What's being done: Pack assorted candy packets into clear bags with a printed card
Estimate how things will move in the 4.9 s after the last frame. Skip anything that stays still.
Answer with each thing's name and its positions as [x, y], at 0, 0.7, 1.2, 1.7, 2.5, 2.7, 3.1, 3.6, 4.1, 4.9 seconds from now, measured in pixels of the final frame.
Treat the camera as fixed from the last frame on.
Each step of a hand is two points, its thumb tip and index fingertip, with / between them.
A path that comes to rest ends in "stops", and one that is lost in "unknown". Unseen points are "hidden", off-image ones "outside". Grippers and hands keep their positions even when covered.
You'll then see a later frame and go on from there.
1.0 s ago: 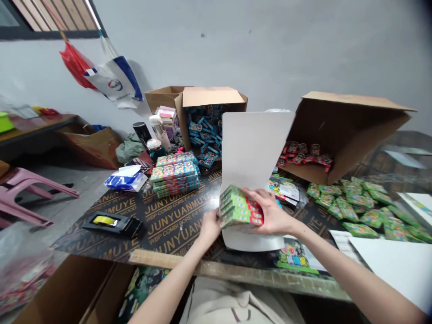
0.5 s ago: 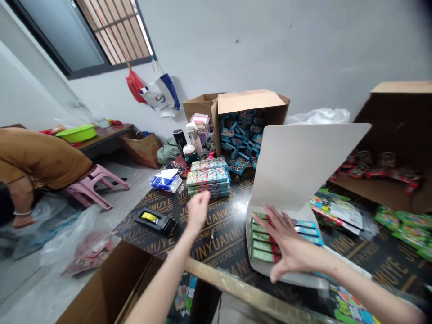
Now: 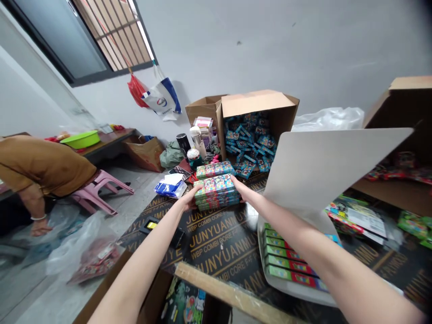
stack of green, red and blue candy packs: [294, 259] [294, 259] [294, 259] [309, 278] [338, 314] [338, 314] [338, 314] [338, 314] [338, 314] hidden
stack of green, red and blue candy packs: [216, 192] [219, 224] [216, 220] [294, 205] [310, 247] [305, 241] [306, 238] [307, 243] [315, 244] hidden
printed candy display box with white interior: [297, 248] [297, 248] [297, 248] [297, 248] [297, 248] [297, 248] [297, 248] [297, 248] [297, 248] [307, 261]
left hand: [204, 187]/[204, 195] [209, 242]/[192, 209] [211, 241]/[195, 206] unknown
right hand: [231, 176]/[228, 186] [234, 237]/[214, 200] [220, 239]/[205, 205] [315, 251]/[311, 179] [308, 260]/[289, 216] [304, 258]/[282, 215] [312, 252]/[302, 216] [329, 245]/[316, 220] [417, 282]/[376, 245] outside

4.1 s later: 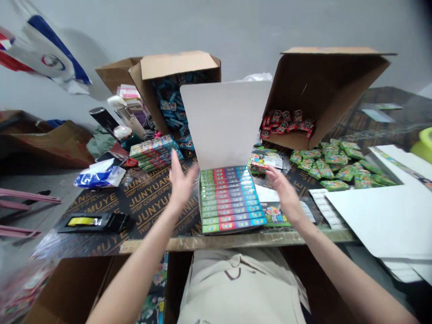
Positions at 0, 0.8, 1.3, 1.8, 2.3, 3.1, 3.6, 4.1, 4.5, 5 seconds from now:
printed candy display box with white interior: [229, 194] [231, 200] [232, 197] [233, 197] [230, 199] [221, 200] [212, 208] [212, 216] stops
strip of clear tape: hidden hidden hidden hidden hidden hidden hidden hidden [98, 227] [115, 223]
left hand: [198, 167]/[185, 149] [218, 235]/[208, 201] [213, 230]/[214, 208] [217, 230]/[213, 210] [215, 229]/[214, 204] [204, 207]/[201, 195] [209, 254]/[201, 224] [108, 232]/[95, 232] [110, 231]/[103, 230] [109, 231]/[103, 229]
right hand: [271, 183]/[261, 171] [265, 227]/[269, 229] [264, 225]/[268, 230] [271, 224]/[272, 225] [260, 226]/[266, 211] [273, 213]/[266, 194] [228, 250]/[222, 220] unknown

